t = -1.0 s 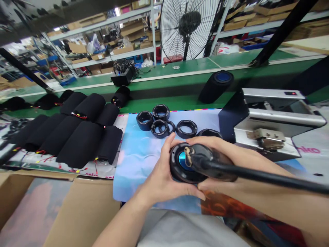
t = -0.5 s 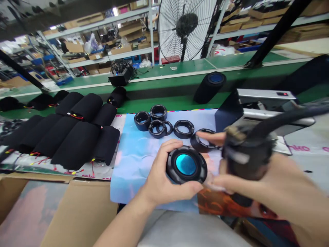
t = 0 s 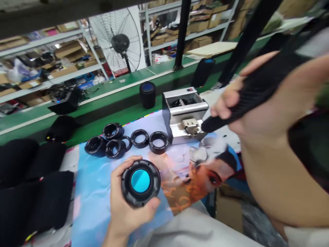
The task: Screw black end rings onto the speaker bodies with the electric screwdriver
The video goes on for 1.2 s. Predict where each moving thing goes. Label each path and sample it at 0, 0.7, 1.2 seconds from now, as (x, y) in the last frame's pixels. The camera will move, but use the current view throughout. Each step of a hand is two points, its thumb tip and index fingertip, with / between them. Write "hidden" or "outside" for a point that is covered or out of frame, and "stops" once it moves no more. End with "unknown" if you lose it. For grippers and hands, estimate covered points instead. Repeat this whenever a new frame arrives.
black electric screwdriver: (197, 136) (262, 61) (251, 67)
black speaker with blue end: (140, 183) (169, 161) (169, 159)
black end ring: (141, 183) (170, 161) (170, 159)
left hand: (163, 196)/(135, 162) (190, 172)/(164, 141) (192, 174)/(164, 141)

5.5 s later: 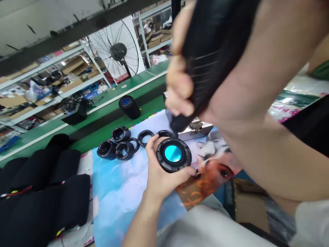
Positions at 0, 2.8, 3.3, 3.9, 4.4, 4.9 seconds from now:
black electric screwdriver: hidden (276, 121) (250, 128) (221, 137) (173, 164) (199, 151)
black speaker with blue end: (130, 107) (130, 107) (130, 107) (118, 109) (56, 132) (139, 176)
black speaker body with wires: (58, 143) (78, 132) (93, 127) hidden hidden (81, 135)
left hand: (197, 169)/(159, 138) (96, 129)/(80, 126) (98, 116)/(92, 113) (120, 112)/(107, 101) (103, 135)/(60, 113) (160, 186)/(124, 160)

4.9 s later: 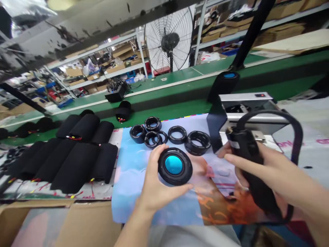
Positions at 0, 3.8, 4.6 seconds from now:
black electric screwdriver: (253, 172) outside outside
black speaker with blue end: (174, 167) (214, 167) (218, 164)
black end ring: (198, 141) (210, 168) (213, 165)
left hand: (191, 186)/(161, 146) (248, 191)/(214, 143) (250, 183)/(222, 140)

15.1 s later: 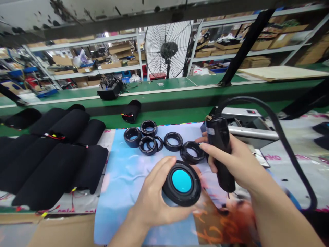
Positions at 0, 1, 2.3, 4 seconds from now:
black electric screwdriver: (221, 152) (172, 134) (210, 164) outside
black speaker with blue end: (181, 184) (182, 183) (179, 176) (204, 174)
black end ring: (173, 141) (171, 142) (180, 176) (206, 174)
left hand: (195, 212)/(176, 160) (202, 214)/(177, 160) (199, 209)/(169, 150) (228, 199)/(198, 152)
right hand: (197, 141)/(199, 140) (167, 142)/(171, 132) (193, 189)/(185, 152) unknown

